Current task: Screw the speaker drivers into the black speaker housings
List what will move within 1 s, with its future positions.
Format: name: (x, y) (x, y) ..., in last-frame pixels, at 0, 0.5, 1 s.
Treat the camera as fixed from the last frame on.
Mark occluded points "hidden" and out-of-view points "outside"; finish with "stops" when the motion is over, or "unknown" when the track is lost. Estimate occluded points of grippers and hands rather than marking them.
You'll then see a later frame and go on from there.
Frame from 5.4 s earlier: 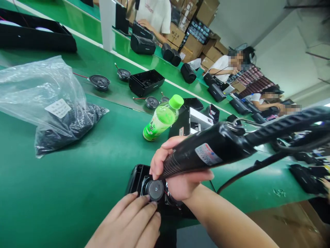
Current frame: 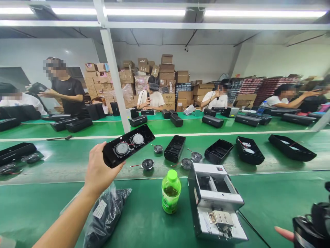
black speaker housing with two drivers: (129, 145) (134, 146) (138, 147)

